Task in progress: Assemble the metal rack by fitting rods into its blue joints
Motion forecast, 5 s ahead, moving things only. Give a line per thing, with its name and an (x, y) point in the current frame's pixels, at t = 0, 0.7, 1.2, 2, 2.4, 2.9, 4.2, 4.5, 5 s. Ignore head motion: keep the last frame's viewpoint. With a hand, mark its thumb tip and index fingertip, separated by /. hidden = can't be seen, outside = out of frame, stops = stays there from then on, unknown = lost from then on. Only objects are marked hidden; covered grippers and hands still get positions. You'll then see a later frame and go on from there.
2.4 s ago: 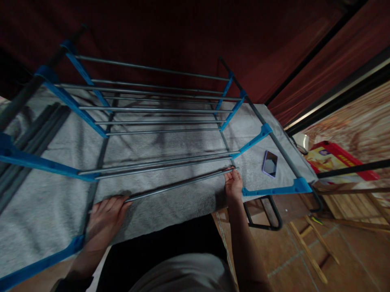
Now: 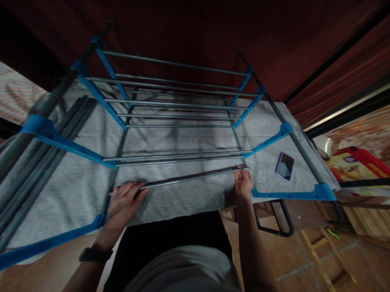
gray metal rod: (186, 178) (196, 178) (193, 176) (192, 175) (193, 174) (181, 176) (173, 178) (171, 178) (177, 179)
left hand: (147, 191)/(146, 185) (155, 188)/(157, 184) (133, 185)/(134, 180) (128, 180)/(123, 179) (135, 179)/(132, 179) (147, 178)/(142, 183) (154, 178)/(148, 184) (158, 182)/(152, 180) (162, 181)/(156, 181)
right hand: (242, 170)/(245, 172) (240, 170)/(244, 174) (243, 171)/(246, 172) (243, 170)/(245, 171) (241, 171)/(243, 172) (233, 172)/(236, 177) (235, 172)/(234, 171) (235, 172)/(233, 172) (231, 175)/(233, 173)

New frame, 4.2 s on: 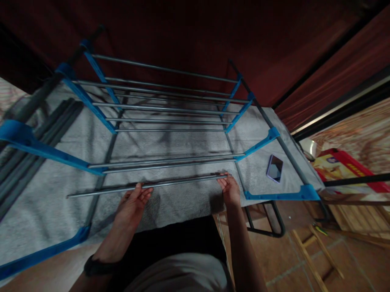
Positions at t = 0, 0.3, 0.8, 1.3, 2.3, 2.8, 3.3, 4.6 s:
gray metal rod: (166, 183) (164, 184) (170, 184) (177, 183) (177, 187) (176, 190) (174, 191) (184, 191)
left hand: (145, 185)/(139, 191) (150, 188)/(143, 187) (154, 188)/(147, 187) (159, 187)/(157, 190) (164, 194)/(169, 190) (168, 195)/(170, 193) (168, 195)/(169, 193) (156, 199)/(160, 196)
right hand: (228, 175)/(227, 175) (228, 175)/(226, 175) (224, 178)/(226, 177) (225, 179)/(227, 178) (226, 178)/(227, 177) (226, 177)/(227, 176) (218, 178)/(220, 177) (249, 177)/(248, 178)

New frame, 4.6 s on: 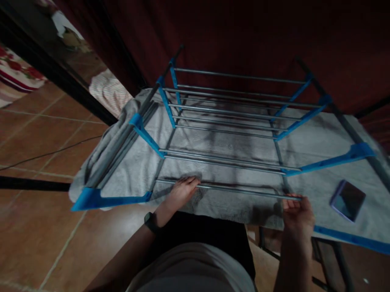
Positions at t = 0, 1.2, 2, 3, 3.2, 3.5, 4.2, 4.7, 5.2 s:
gray metal rod: (221, 188) (226, 188) (229, 188) (223, 183) stops
left hand: (197, 187)/(200, 186) (196, 189)/(200, 185) (194, 189)/(199, 185) (193, 184)/(194, 180) stops
right hand: (300, 197)/(299, 198) (278, 188)/(283, 193) (275, 193)/(275, 192) (267, 187)/(267, 187) (267, 187)/(266, 187) (267, 186)/(266, 187) (267, 185)/(267, 188) (268, 186)/(268, 185) (268, 185)/(268, 188)

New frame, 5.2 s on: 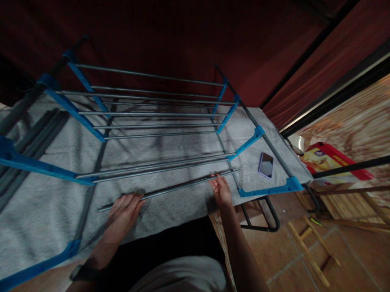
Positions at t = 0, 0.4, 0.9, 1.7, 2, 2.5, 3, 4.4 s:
gray metal rod: (179, 187) (179, 186) (178, 187) (171, 178) (145, 192) (63, 205) (164, 188) (162, 195)
left hand: (144, 203)/(144, 198) (144, 203)/(144, 197) (144, 204)/(144, 199) (135, 207)/(137, 199) (157, 204)/(160, 193) (95, 203)/(103, 181) (171, 189)/(174, 182) (154, 201)/(155, 199)
right hand: (218, 175)/(219, 178) (217, 175)/(218, 177) (216, 177)/(217, 176) (201, 178)/(203, 179) (188, 186)/(190, 184) (164, 209)/(160, 209) (203, 182)/(204, 177) (224, 173)/(225, 176)

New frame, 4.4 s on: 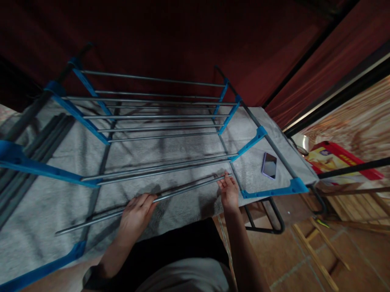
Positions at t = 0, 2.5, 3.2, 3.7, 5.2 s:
gray metal rod: (165, 196) (185, 188) (181, 187) (178, 186) (175, 188)
left hand: (157, 203)/(158, 200) (119, 209)/(122, 203) (114, 204)/(109, 203) (109, 202)/(102, 204) unknown

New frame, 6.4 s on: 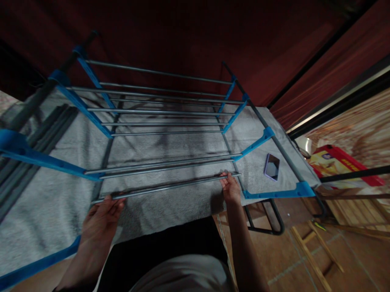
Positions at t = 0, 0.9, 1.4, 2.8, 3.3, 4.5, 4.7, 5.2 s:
gray metal rod: (177, 185) (175, 185) (178, 185) (186, 188) (187, 189) (179, 192) (180, 192) (180, 188)
left hand: (115, 198)/(109, 203) (123, 198)/(114, 200) (129, 194)/(124, 200) (153, 203)/(158, 197) (159, 204)/(161, 198) (151, 207)/(154, 204) (152, 208)/(154, 203) (151, 208)/(154, 200)
right hand: (228, 174)/(229, 175) (227, 174)/(228, 175) (221, 175)/(223, 176) (222, 174)/(223, 178) (223, 174)/(223, 177) (226, 172)/(225, 173) (230, 169)/(229, 170) (235, 159)/(237, 161)

